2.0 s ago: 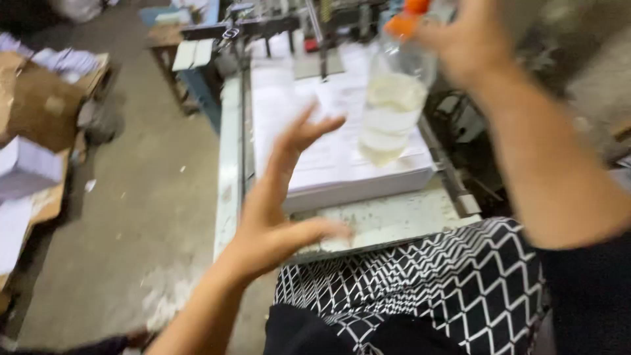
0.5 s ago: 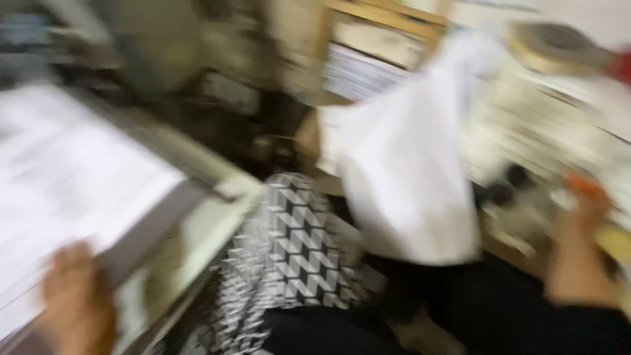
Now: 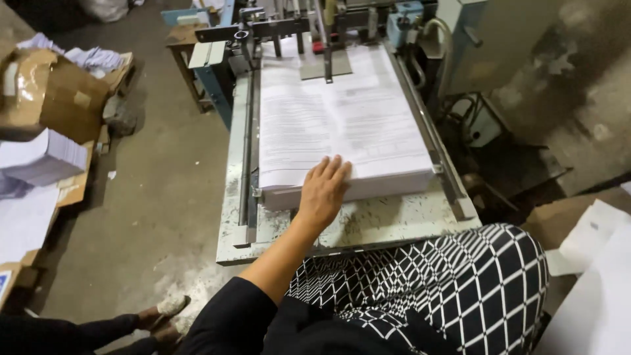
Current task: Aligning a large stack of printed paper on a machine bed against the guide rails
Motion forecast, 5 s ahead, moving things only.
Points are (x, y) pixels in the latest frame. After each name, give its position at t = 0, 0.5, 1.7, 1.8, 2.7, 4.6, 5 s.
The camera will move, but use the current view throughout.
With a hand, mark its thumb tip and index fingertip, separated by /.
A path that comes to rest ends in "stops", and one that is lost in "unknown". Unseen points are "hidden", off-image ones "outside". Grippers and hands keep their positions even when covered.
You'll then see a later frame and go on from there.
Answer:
large stack of printed paper sheets: (337, 120) (337, 120) (296, 125) (296, 125) (291, 122) (301, 129) (292, 122)
left hand: (351, 186)/(350, 166) (318, 186)/(310, 168) (317, 199)/(319, 180) (314, 197)/(318, 179) (293, 200)/(322, 185) (313, 200)/(316, 189) (311, 197)/(313, 185)

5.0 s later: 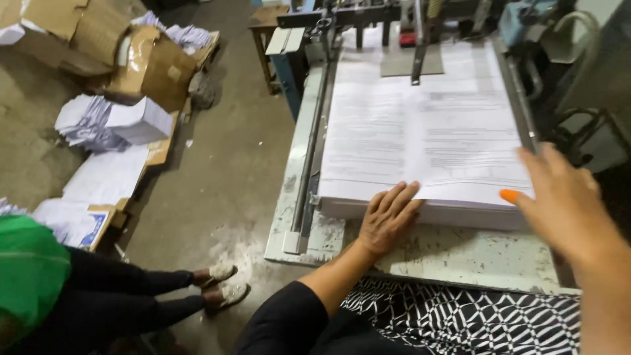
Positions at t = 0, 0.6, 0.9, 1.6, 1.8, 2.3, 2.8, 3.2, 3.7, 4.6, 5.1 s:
right hand: (513, 193)/(514, 150) (492, 188)/(526, 150) (507, 176)/(552, 151) (503, 178)/(539, 156) (504, 179)/(538, 156) (503, 180)/(540, 156) (504, 180)/(541, 156) (501, 179)/(539, 155) (504, 180)/(540, 156) (503, 178)/(544, 151) (487, 203)/(518, 151)

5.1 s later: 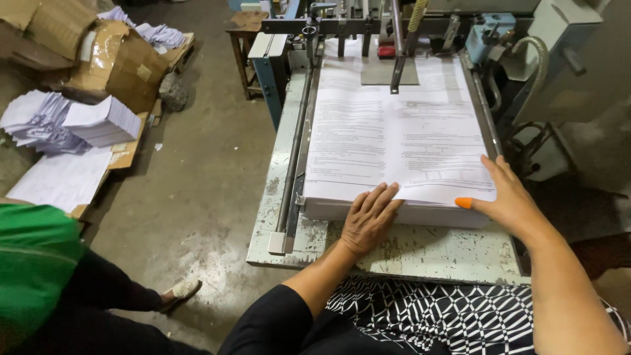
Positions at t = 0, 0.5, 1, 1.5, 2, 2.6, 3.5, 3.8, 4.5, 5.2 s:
right hand: (459, 202)/(484, 155) (464, 191)/(485, 156) (459, 198)/(485, 157) (458, 197)/(485, 157) (458, 198)/(486, 157) (458, 198)/(485, 157) (469, 196)/(498, 156) (464, 196)/(503, 157) stops

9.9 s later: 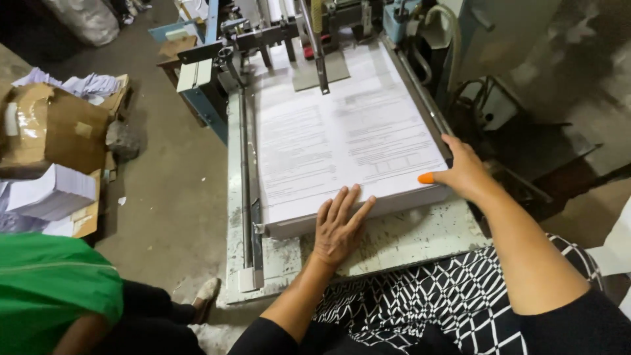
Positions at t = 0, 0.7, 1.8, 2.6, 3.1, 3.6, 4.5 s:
right hand: (426, 178)/(444, 135) (420, 175)/(444, 136) (416, 181)/(444, 137) (414, 179)/(445, 137) (417, 180)/(445, 138) (413, 177)/(446, 137) (411, 177)/(446, 138)

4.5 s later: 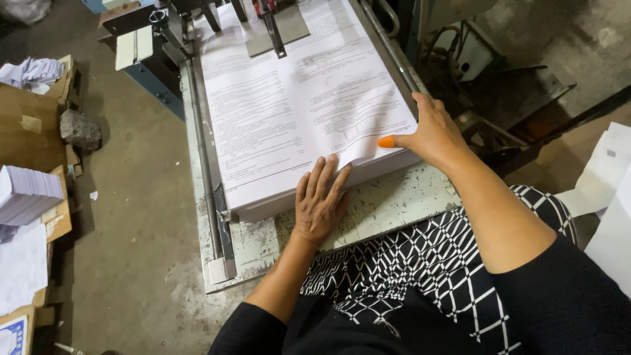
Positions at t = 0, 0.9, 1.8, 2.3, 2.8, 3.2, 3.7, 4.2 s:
right hand: (380, 143)/(416, 95) (375, 142)/(417, 96) (385, 144)/(417, 95) (385, 144)/(418, 95) (389, 141)/(420, 96) (391, 142)/(419, 96) (400, 144)/(420, 98) (386, 141)/(419, 98)

